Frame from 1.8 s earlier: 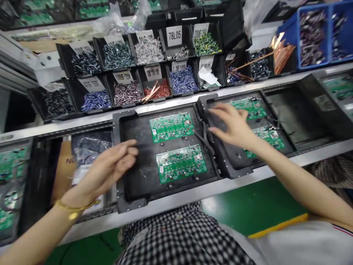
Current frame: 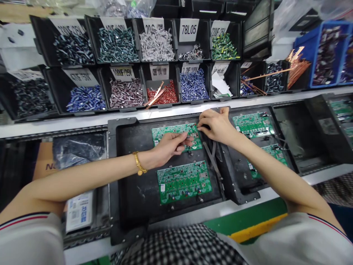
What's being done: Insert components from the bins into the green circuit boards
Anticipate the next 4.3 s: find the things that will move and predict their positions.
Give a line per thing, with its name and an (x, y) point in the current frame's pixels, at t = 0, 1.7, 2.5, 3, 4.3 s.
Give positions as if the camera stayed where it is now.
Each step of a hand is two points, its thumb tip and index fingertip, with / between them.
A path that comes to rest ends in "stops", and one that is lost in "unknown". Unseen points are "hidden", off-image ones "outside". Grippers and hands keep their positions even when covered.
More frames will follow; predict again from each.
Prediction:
left hand: (189, 133)/(192, 142) (156, 15)/(162, 9) (192, 158)/(195, 165) (189, 169)/(194, 178) (194, 176)/(193, 174)
right hand: (201, 127)/(200, 131) (211, 166)/(210, 170) (212, 174)/(210, 176) stops

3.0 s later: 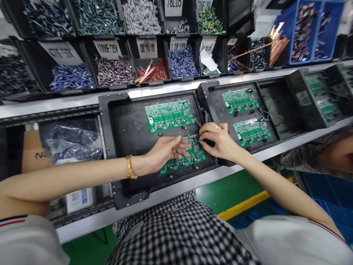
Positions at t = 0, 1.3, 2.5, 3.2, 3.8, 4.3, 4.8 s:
left hand: (183, 138)/(189, 145) (188, 142)/(187, 141) (126, 53)/(124, 52) (94, 18)/(98, 23) (172, 109)/(177, 114) (173, 118)/(180, 116) (174, 111)/(179, 109)
right hand: (203, 140)/(202, 144) (204, 141)/(202, 144) (191, 102)/(189, 107) (191, 103)/(191, 107) (189, 103)/(190, 107) (183, 102)/(182, 105) (186, 99)/(182, 103)

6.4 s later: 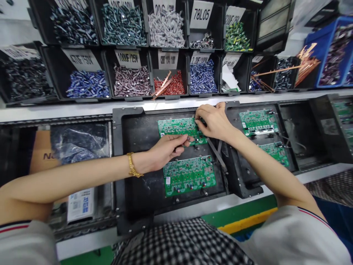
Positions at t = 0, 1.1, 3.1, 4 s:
left hand: (189, 136)/(193, 142) (190, 147)/(189, 160) (206, 68)/(206, 74) (188, 138)/(190, 147)
right hand: (198, 121)/(197, 121) (209, 160)/(206, 163) (205, 162)/(204, 163) (215, 155)/(211, 157)

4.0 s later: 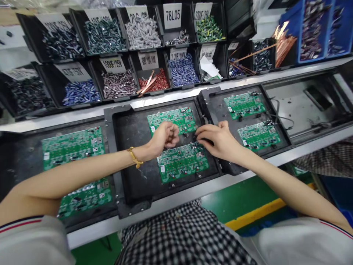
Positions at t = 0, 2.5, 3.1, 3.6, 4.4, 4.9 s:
handful of small black capacitors: hidden hidden (164, 131) (163, 134) (154, 141) (142, 158)
right hand: (201, 138)/(198, 141) (187, 104)/(185, 109) (179, 112)/(177, 117) (187, 111)/(187, 112) (160, 129)/(162, 131) (155, 130)/(153, 132)

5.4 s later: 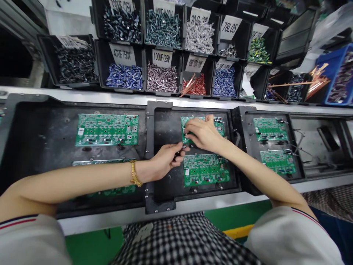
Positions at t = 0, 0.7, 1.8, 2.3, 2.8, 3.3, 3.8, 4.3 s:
black tray with two green circuit boards: (194, 153) (194, 153) (194, 153) (195, 152) (248, 149) (268, 150) stops
black tray with two green circuit boards: (78, 155) (78, 155) (78, 155) (127, 152) (160, 151) (191, 153) stops
handful of small black capacitors: (178, 155) (201, 174) hidden hidden hidden hidden hidden hidden
left hand: (184, 144)/(188, 151) (212, 166)/(216, 172) (135, 176)/(132, 168) unknown
right hand: (188, 133)/(187, 134) (231, 160)/(228, 160) (198, 176)/(195, 176) (194, 177)/(191, 176) (253, 171)/(247, 170) (214, 177)/(211, 175) (225, 177)/(218, 179) (220, 176)/(216, 176)

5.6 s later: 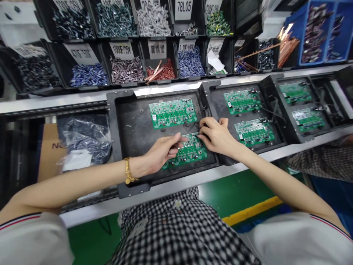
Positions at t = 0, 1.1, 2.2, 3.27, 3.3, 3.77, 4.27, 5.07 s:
left hand: (180, 135)/(186, 141) (175, 146)/(182, 152) (151, 142)/(157, 147) (150, 129)/(155, 128) (150, 128)/(155, 129) (151, 102)/(154, 108) unknown
right hand: (201, 134)/(203, 137) (196, 137)/(202, 137) (162, 160)/(165, 159) (155, 119)/(157, 120) (154, 119)/(157, 120) (171, 114)/(172, 116) (192, 100)/(191, 101) (188, 99)/(190, 100)

